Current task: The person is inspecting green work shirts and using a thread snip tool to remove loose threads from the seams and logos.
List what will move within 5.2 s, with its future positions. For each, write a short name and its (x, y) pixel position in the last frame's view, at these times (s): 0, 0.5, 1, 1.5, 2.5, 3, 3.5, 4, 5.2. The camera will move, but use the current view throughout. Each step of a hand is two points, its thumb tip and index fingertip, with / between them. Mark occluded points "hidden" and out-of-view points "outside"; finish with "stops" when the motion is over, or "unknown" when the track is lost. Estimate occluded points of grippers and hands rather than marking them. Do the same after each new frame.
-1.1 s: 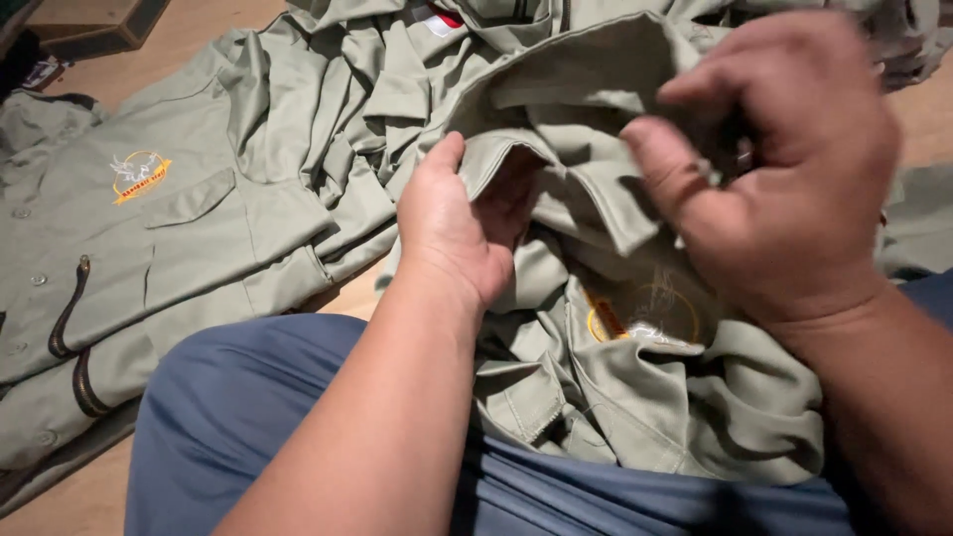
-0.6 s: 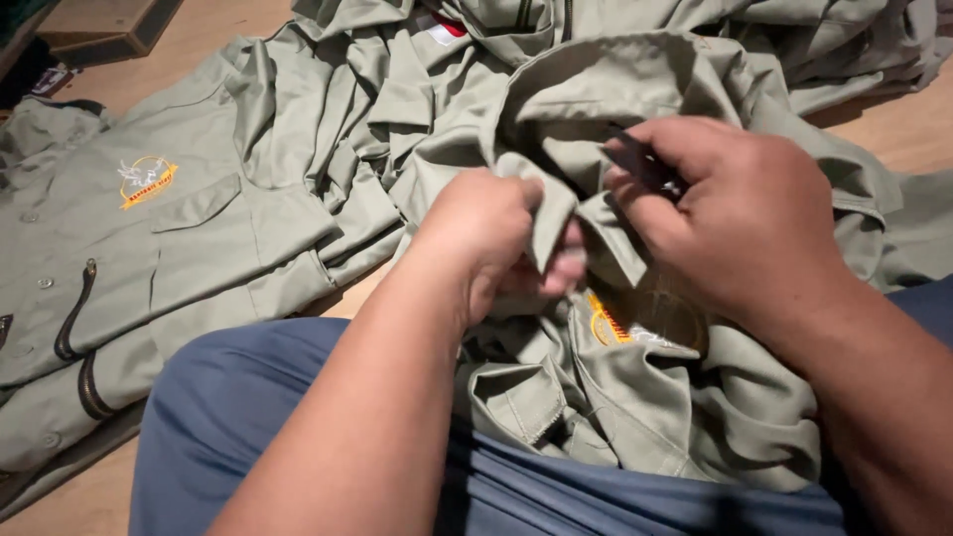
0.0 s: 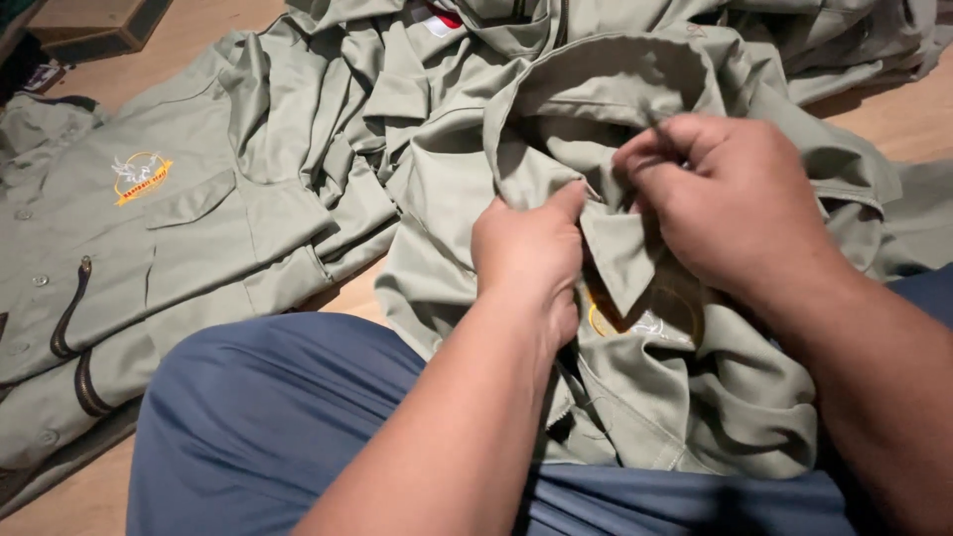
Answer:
green work shirt with logo: (622, 261) (624, 260) (620, 263) (619, 265) (613, 268) (620, 265) (618, 261) (618, 259) (613, 237)
black thread snips: (664, 143) (648, 154) (648, 155) (645, 187) (641, 173) (655, 181) (603, 186) (667, 150) (705, 177)
left hand: (584, 182)/(565, 183) (564, 174)/(547, 167) (584, 202)/(546, 185) (548, 205)/(546, 189) (545, 197)/(516, 187) (534, 193)/(506, 183) (533, 220)/(501, 206) (535, 234)/(517, 215) (526, 70)/(552, 62)
right hand: (640, 169)/(616, 174) (633, 195)/(602, 186) (618, 186)/(608, 175) (609, 212)/(616, 95) (594, 203)/(601, 161) (637, 191)/(631, 188) (581, 207)/(571, 170) (617, 164)/(625, 176) (637, 234)/(622, 140)

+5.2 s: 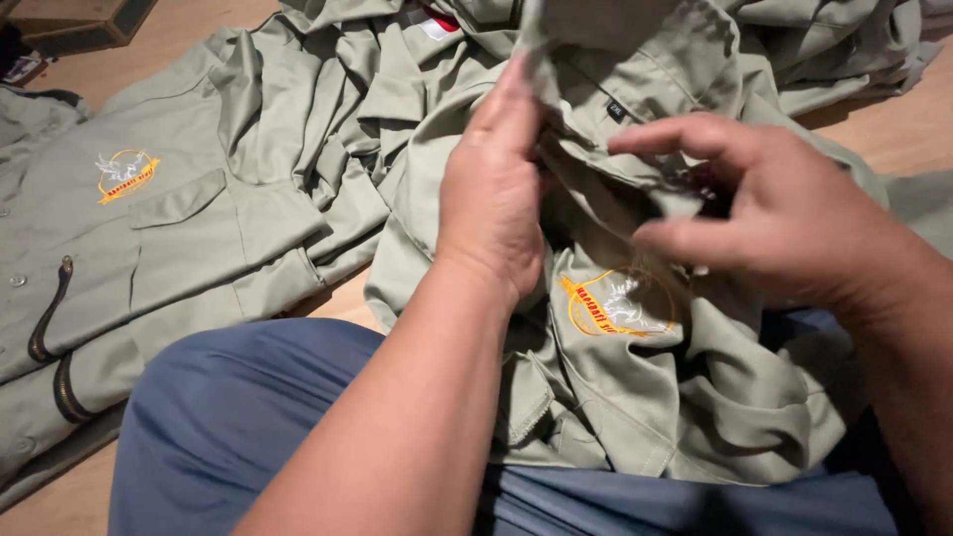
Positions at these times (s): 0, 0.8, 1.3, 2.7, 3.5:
green work shirt with logo: (614, 246) (659, 275) (672, 277) (629, 266) (628, 260)
black thread snips: (706, 188) (793, 101) (780, 101) (802, 119) (890, 113)
left hand: (530, 78)/(555, 70) (655, 263)/(663, 241) (661, 154)/(650, 123) (594, 139)/(595, 143) (589, 216)/(545, 171)
right hand: (638, 243)/(623, 149) (720, 81)/(741, 65) (701, 133)/(740, 139) (740, 144)/(755, 157) (810, 132)/(831, 153)

